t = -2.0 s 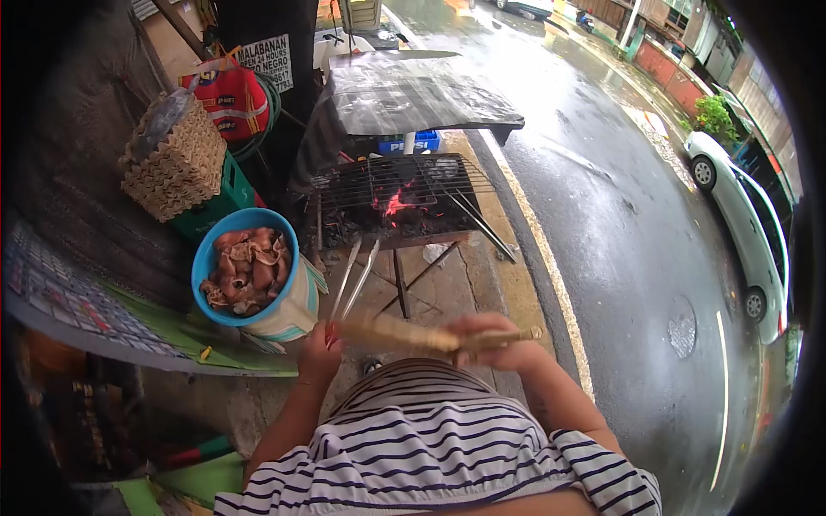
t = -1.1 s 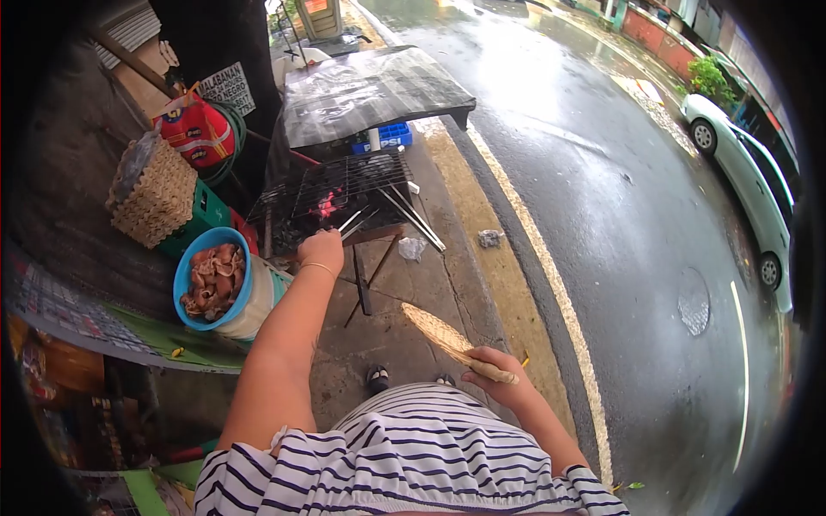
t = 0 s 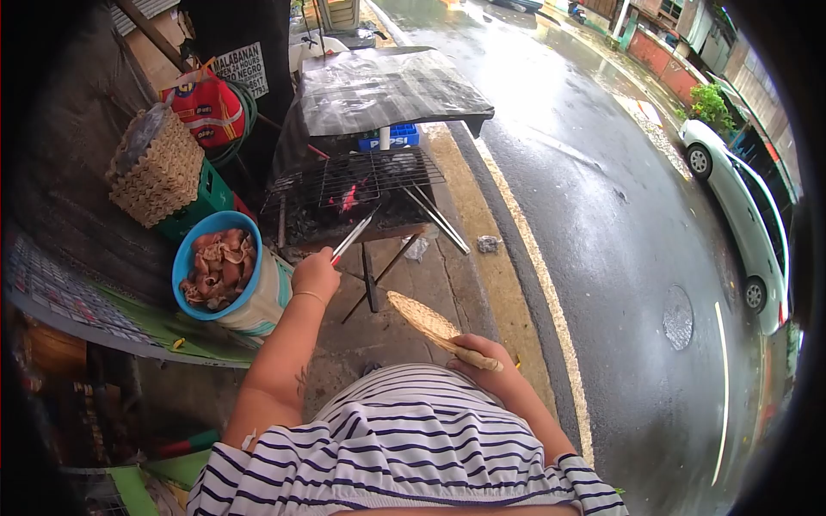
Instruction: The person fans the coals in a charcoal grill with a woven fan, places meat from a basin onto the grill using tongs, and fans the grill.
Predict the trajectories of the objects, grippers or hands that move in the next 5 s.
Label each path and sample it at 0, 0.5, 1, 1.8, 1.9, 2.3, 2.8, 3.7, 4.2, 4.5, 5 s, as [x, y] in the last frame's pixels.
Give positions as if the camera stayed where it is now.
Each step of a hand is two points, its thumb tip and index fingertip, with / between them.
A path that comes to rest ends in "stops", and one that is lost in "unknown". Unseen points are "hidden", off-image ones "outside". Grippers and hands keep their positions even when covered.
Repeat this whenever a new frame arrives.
woven hand fan: [427, 321] [417, 325] [421, 327] [412, 325] [411, 323] [406, 314] [363, 262] [365, 302] [419, 296] [456, 311] [471, 317]
metal tongs with red handle: [350, 240] [366, 235] [323, 248] [320, 240] [319, 242] [325, 242] [310, 303] [313, 341] [359, 241] [374, 224] [386, 220]
left hand: [337, 275]/[329, 261] [351, 259]/[347, 250] [309, 290]/[300, 280] [308, 282]/[297, 269] [308, 285]/[297, 273] [315, 279]/[304, 267] [315, 349]/[300, 337] [318, 383]/[300, 370] [355, 286]/[340, 274] [381, 260]/[363, 255] [388, 258]/[375, 247]

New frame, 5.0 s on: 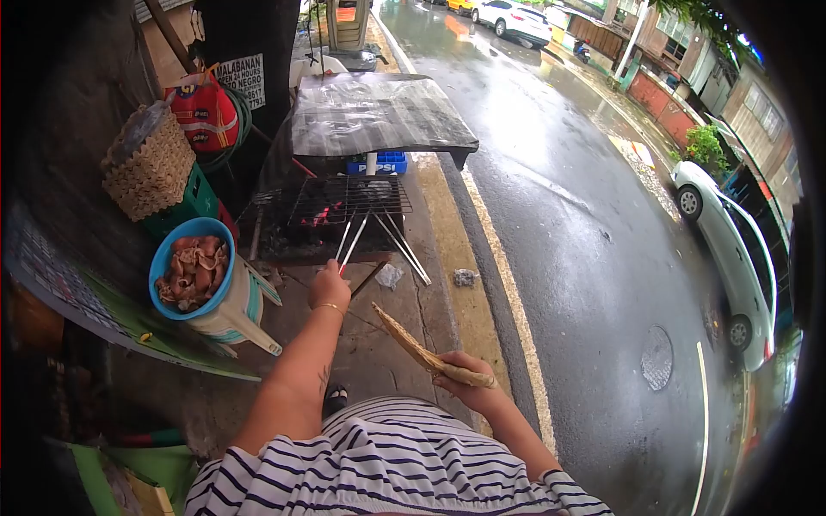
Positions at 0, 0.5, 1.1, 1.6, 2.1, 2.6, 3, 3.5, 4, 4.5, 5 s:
woven hand fan: [416, 348] [405, 346] [374, 342] [364, 339] [355, 339] [352, 341] [363, 346] [371, 351] [387, 354] [364, 258] [256, 387]
metal tongs with red handle: [348, 245] [311, 275] [313, 272] [307, 257] [302, 265] [313, 257] [306, 255] [304, 263] [306, 257] [259, 346] [240, 421]
left hand: [346, 282]/[335, 270] [315, 317]/[309, 315] [318, 287]/[318, 292] [318, 268]/[316, 276] [312, 284]/[308, 292] [327, 268]/[322, 273] [321, 279]/[316, 288] [317, 278]/[311, 284] [317, 286]/[309, 290] [278, 392]/[271, 392] [252, 438]/[243, 441]
right hand: [435, 383]/[440, 362] [427, 379]/[431, 360] [398, 378]/[400, 356] [384, 377]/[390, 355] [373, 376]/[377, 356] [367, 379]/[373, 359] [379, 382]/[386, 365] [387, 388]/[394, 371] [404, 388]/[412, 368] [373, 310]/[381, 288] [295, 375]/[290, 353]

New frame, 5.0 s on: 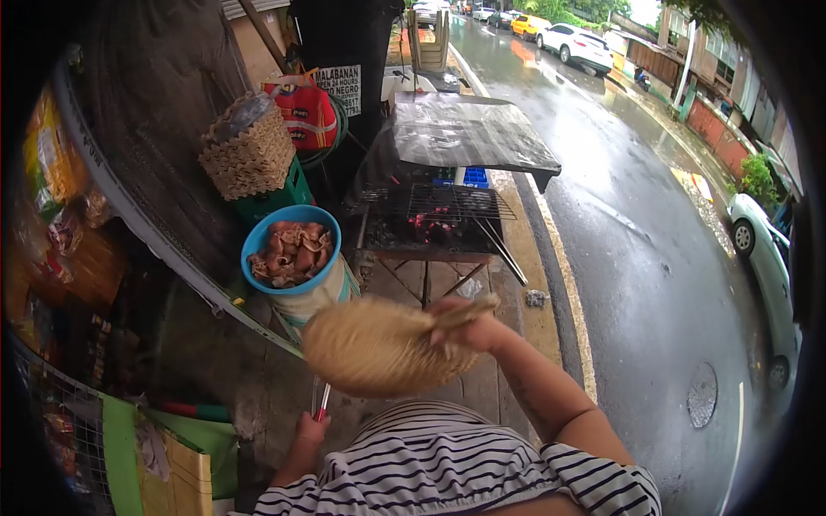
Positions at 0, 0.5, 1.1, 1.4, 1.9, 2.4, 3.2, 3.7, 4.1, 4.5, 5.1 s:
woven hand fan: [387, 346] [417, 264] [424, 247] [419, 247] [424, 248] [359, 319] [390, 282] [452, 240] [380, 306] [368, 309] [368, 301]
metal tongs with red handle: [320, 399] [303, 413] [318, 401] [320, 396] [324, 389] [317, 397] stops
left hand: [330, 417]/[318, 420] [295, 431]/[289, 421] [303, 419]/[302, 414] [308, 416]/[306, 410] [313, 413]/[310, 409] [306, 420]/[305, 416] stops
right hand: [431, 334]/[429, 315] [417, 296]/[419, 282] [424, 287]/[425, 278] [426, 291]/[425, 276] [423, 287]/[429, 269] [407, 312]/[405, 294] [425, 300]/[420, 285] [435, 282]/[440, 267] [415, 330]/[417, 305] [414, 317]/[419, 294] [413, 309]/[419, 290]

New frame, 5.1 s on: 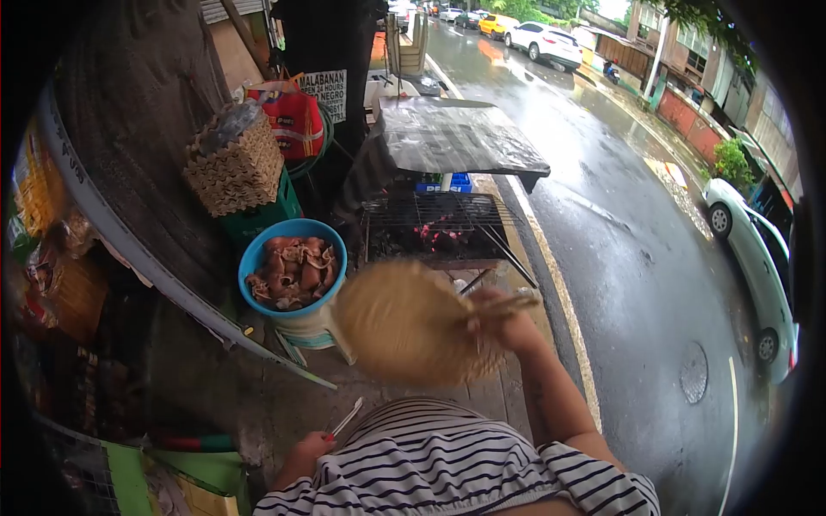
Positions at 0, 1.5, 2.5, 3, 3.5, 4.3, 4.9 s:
woven hand fan: [416, 322] [428, 326] [489, 253] [422, 336] [433, 306] [452, 283] [370, 359]
metal tongs with red handle: [345, 421] [348, 410] [355, 413] [349, 414] [349, 417] [332, 422] [312, 443]
left hand: [336, 445]/[331, 439] [339, 432]/[337, 430] [342, 432]/[339, 431] [335, 436]/[335, 434] [335, 438]/[335, 435] [325, 447]/[320, 443] [306, 466]/[303, 461]
right hand: [465, 326]/[467, 307] [464, 330]/[462, 310] [471, 311]/[477, 293] [462, 329]/[462, 312] [467, 314]/[459, 301] [469, 303]/[468, 290] [420, 343]/[416, 325]

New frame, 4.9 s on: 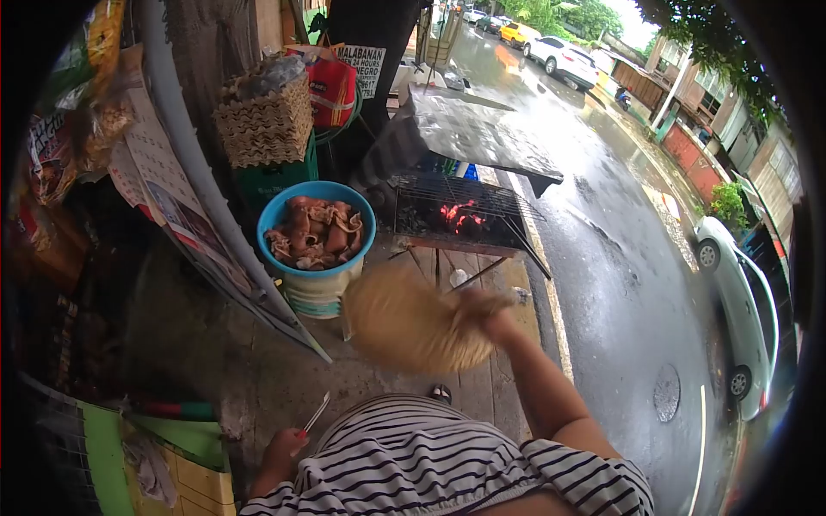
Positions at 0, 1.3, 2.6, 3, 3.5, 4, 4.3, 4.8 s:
woven hand fan: [416, 321] [511, 273] [481, 204] [415, 265] [534, 248] [457, 296] [451, 307] [548, 255]
metal tongs with red handle: [315, 415] [351, 418] [375, 315] [349, 326] [376, 315] [376, 343] [374, 349] [389, 334]
left hand: [308, 441]/[303, 435] [355, 448]/[344, 444] [360, 352]/[357, 337] [347, 349]/[345, 335] [361, 350]/[360, 340] [378, 365]/[374, 356] [379, 372]/[375, 361] [383, 373]/[377, 363]
right hand: [469, 307]/[466, 290] [534, 309]/[533, 299] [503, 217]/[507, 205] [483, 257]/[481, 240] [517, 270]/[521, 257] [519, 288]/[520, 272] [512, 307]/[511, 285] [534, 276]/[538, 265]

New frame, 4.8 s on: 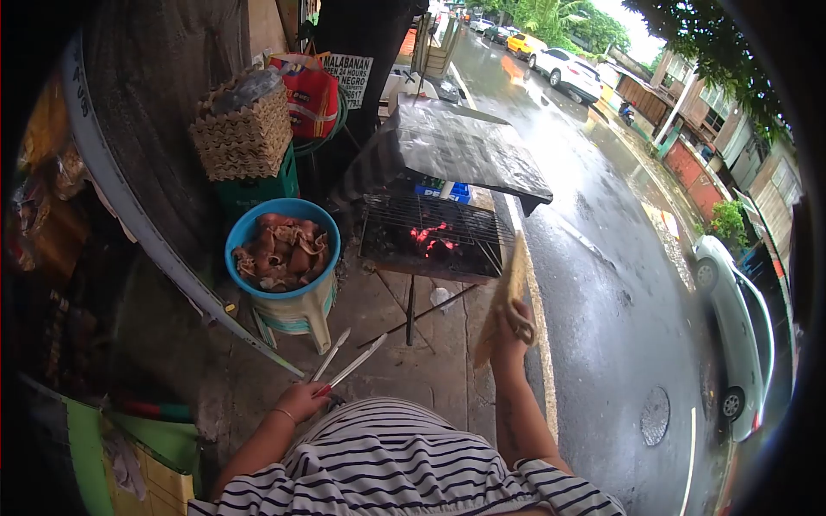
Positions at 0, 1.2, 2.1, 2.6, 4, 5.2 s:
woven hand fan: [506, 297] [421, 309] [394, 357] [498, 289] [461, 300] [405, 362]
metal tongs with red handle: [338, 364] [329, 369] [318, 377] [329, 365] [328, 362] [338, 349]
left hand: [329, 402]/[325, 390] [318, 402]/[314, 391] [317, 402]/[313, 393] [319, 398]/[315, 389] [319, 396]/[315, 387] [325, 385]/[312, 359]
right hand: [487, 320]/[494, 307] [468, 337]/[468, 319] [457, 352]/[456, 331] [485, 315]/[494, 298] [465, 337]/[466, 323] [425, 386]/[431, 373]

